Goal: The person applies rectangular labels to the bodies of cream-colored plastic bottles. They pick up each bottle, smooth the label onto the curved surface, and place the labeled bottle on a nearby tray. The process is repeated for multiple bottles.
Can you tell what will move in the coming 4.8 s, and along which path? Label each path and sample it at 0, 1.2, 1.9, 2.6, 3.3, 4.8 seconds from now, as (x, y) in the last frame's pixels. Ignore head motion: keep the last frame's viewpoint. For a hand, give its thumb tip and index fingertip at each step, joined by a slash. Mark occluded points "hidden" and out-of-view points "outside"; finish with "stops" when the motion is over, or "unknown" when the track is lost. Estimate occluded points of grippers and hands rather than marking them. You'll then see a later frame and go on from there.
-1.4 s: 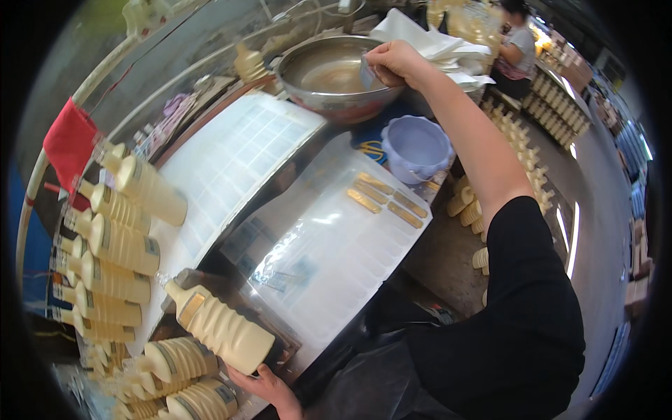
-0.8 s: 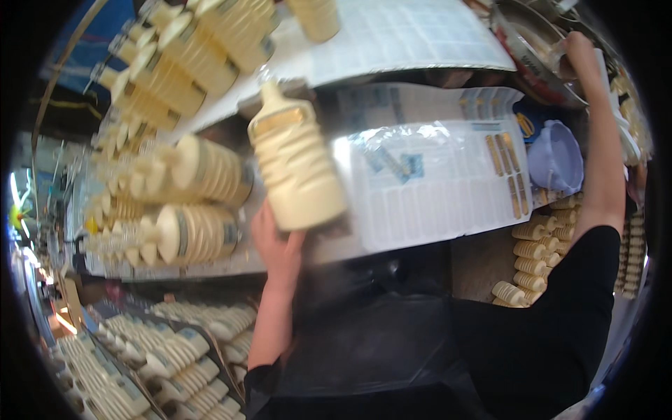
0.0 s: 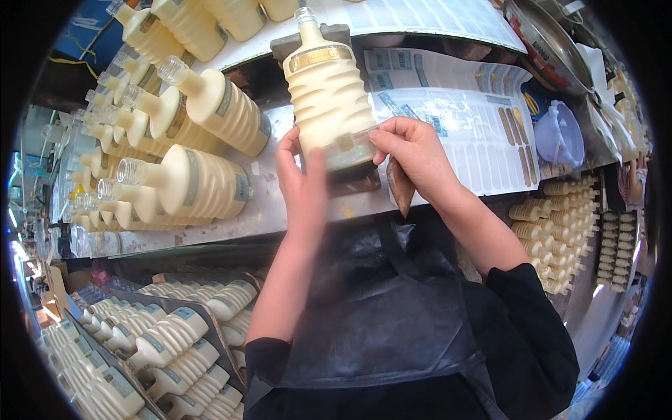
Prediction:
flat brown scraper: (399, 186) (400, 193) (398, 194) (398, 194) (381, 150) (411, 179)
left hand: (321, 148)/(296, 130) (317, 148)/(298, 132) (313, 152)/(297, 131) (315, 151)/(297, 131) (304, 155)/(295, 134) (347, 172)/(300, 133)
right hand: (372, 134)/(372, 142) (366, 145)/(364, 133) (367, 143)/(363, 131) (368, 144)/(362, 129) (390, 142)/(392, 121) (389, 138)/(372, 127)

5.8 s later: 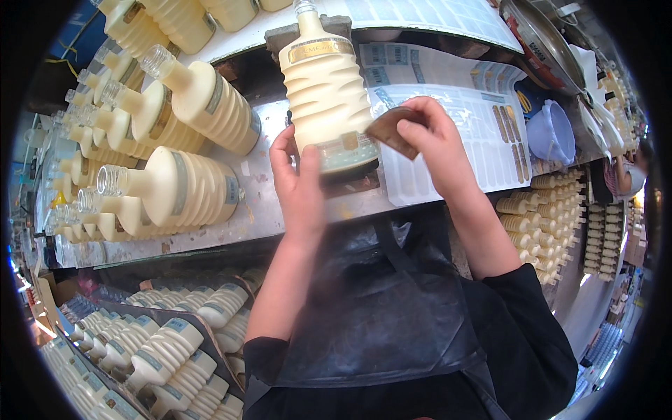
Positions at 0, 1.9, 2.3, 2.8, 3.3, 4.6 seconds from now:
cream ribbed bottle with gold label: (328, 103) (324, 100) (318, 102) (326, 99) (328, 100) (389, 76)
flat brown scraper: (394, 131) (386, 157) (377, 155) (368, 174) hidden (436, 161)
left hand: (306, 145)/(298, 127) (307, 145)/(291, 126) (300, 147)/(294, 125) (300, 147)/(302, 124) (284, 146)/(299, 128) outside
right hand: (402, 119)/(397, 112) (390, 146)/(394, 132) (387, 144)/(388, 126) (378, 175)/(378, 167) (314, 198)/(311, 195) (446, 166)/(436, 144)

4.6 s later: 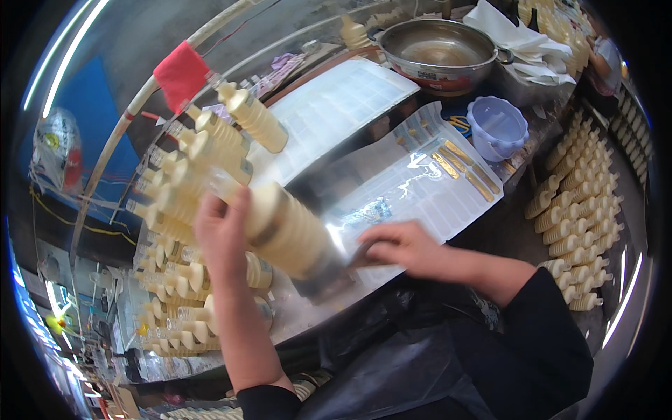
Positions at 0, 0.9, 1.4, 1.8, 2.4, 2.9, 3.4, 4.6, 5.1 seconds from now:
cream ribbed bottle with gold label: (286, 231) (243, 131) (260, 131) stops
cream ribbed bottle: hidden (551, 267) (543, 270) (528, 260) (370, 245) (302, 240) (301, 247) (295, 241) (288, 240)
flat brown scraper: (362, 253) hidden hidden hidden (416, 217) (372, 250) hidden (449, 224) (449, 239)
small blue barcode label: (379, 211) (379, 211) (379, 211) (379, 211) (379, 211) (379, 211) (379, 211) (379, 211) (401, 207)
left hand: (241, 188)/(242, 186) (232, 79)/(221, 83) (218, 153)/(213, 147) (320, 182)/(316, 171) (368, 262)/(345, 226) (301, 248)/(274, 235) (303, 262)/(267, 248) (305, 268)/(267, 253) (340, 273)/(326, 257)
right hand: (372, 252)/(357, 242) (559, 271)/(566, 277) (554, 264)/(556, 270) (547, 253)/(549, 255) (366, 188)/(359, 163) (331, 235)/(326, 220) (447, 52)/(452, 58) (414, 202)/(410, 199) (427, 228)/(415, 215)

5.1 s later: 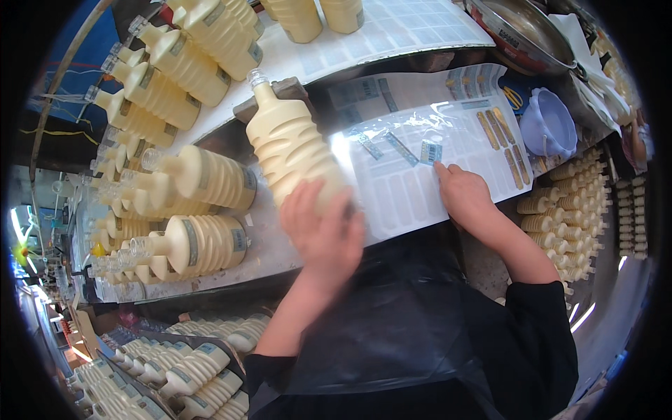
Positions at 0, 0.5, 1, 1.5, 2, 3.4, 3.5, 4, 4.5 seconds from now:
cream ribbed bottle: (293, 155) (294, 161) (294, 161) (294, 161) (294, 161) (309, 167) stops
narrow blue-gray label strip: (401, 148) (401, 148) (406, 157) (421, 185) (429, 196) (273, 126) stops
flat brown scraper: (470, 208) (462, 221) hidden hidden hidden (345, 143) (344, 142) (332, 153) (337, 150)
left hand: (356, 214)/(346, 191) (401, 221)/(410, 203) (398, 218)/(406, 203) (406, 227)/(412, 212) (411, 231)/(416, 215) (260, 129)/(258, 124) (266, 128)/(261, 122) (268, 126)/(266, 123) (251, 131)/(262, 122)
right hand: (447, 186)/(438, 167) (452, 182)/(442, 167) (430, 197)/(415, 172) (434, 225)/(430, 201) (439, 207)/(436, 224) (299, 114)/(310, 115) (300, 114)/(309, 115) (290, 116)/(299, 116) (297, 117)/(306, 115)

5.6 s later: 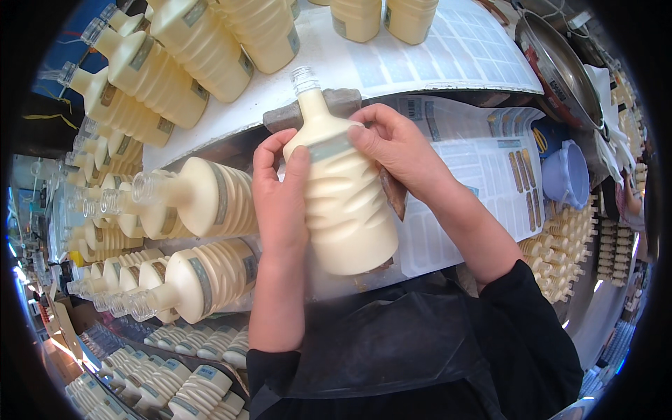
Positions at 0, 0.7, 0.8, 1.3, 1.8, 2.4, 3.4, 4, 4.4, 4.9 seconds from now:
cream ribbed bottle: (340, 195) (339, 194) (338, 193) (337, 194) (343, 196) (349, 195) (360, 190) (356, 191) (352, 193) (342, 196)
narrow blue-gray label strip: (329, 148) (328, 148) (327, 148) (323, 150) (330, 148) (331, 149) (348, 142) (345, 144) (342, 146) (331, 148)
flat brown scraper: (394, 193) (403, 180) (400, 184) (403, 180) (400, 199) (400, 194) (420, 197) (418, 197) (419, 200) (412, 197)
left hand: (295, 145)/(293, 133) (282, 149)/(289, 134) (279, 150)/(290, 134) (281, 160)/(280, 135) (327, 174)/(302, 136) (297, 146)/(301, 133) (351, 181)/(319, 146) (344, 182)/(317, 146) (339, 185)/(310, 145) (310, 171)/(278, 139)
right hand: (348, 129)/(348, 127) (357, 119)/(350, 124) (354, 120)/(346, 125) (366, 122)/(347, 125) (366, 129)/(355, 119) (353, 139)/(357, 124) (379, 133)/(363, 146) (382, 136)/(361, 142) (378, 142)/(356, 139) (372, 137)/(357, 128)

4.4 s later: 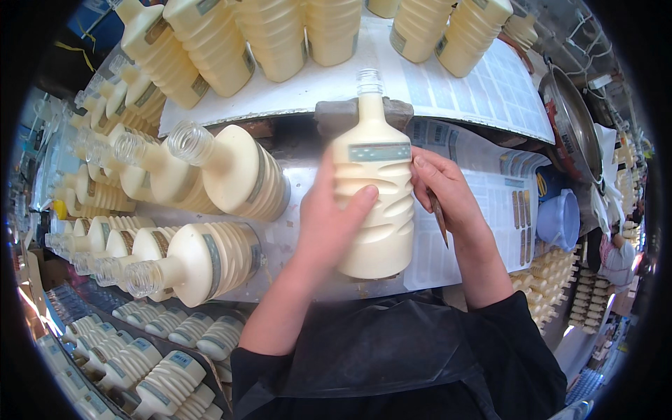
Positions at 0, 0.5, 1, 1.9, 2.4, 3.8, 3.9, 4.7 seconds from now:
narrow blue-gray label strip: (379, 152) (369, 152) (363, 153) (364, 152) (362, 151) (358, 150) (357, 151) (367, 152)
flat brown scraper: (439, 217) (432, 213) (419, 211) (426, 207) (418, 215) (412, 214) (413, 214) (419, 207)
left hand: (373, 189)/(347, 145) (351, 169)/(319, 130) (332, 149)/(327, 133) (358, 165)/(320, 128) (351, 150)/(328, 124) (326, 142)/(323, 125) (320, 142)/(322, 125) (333, 141)/(339, 135)
right hand: (415, 156)/(390, 149) (408, 151)/(393, 139) (388, 141)/(386, 140) (401, 142)/(385, 138) (393, 146)/(385, 134) stops

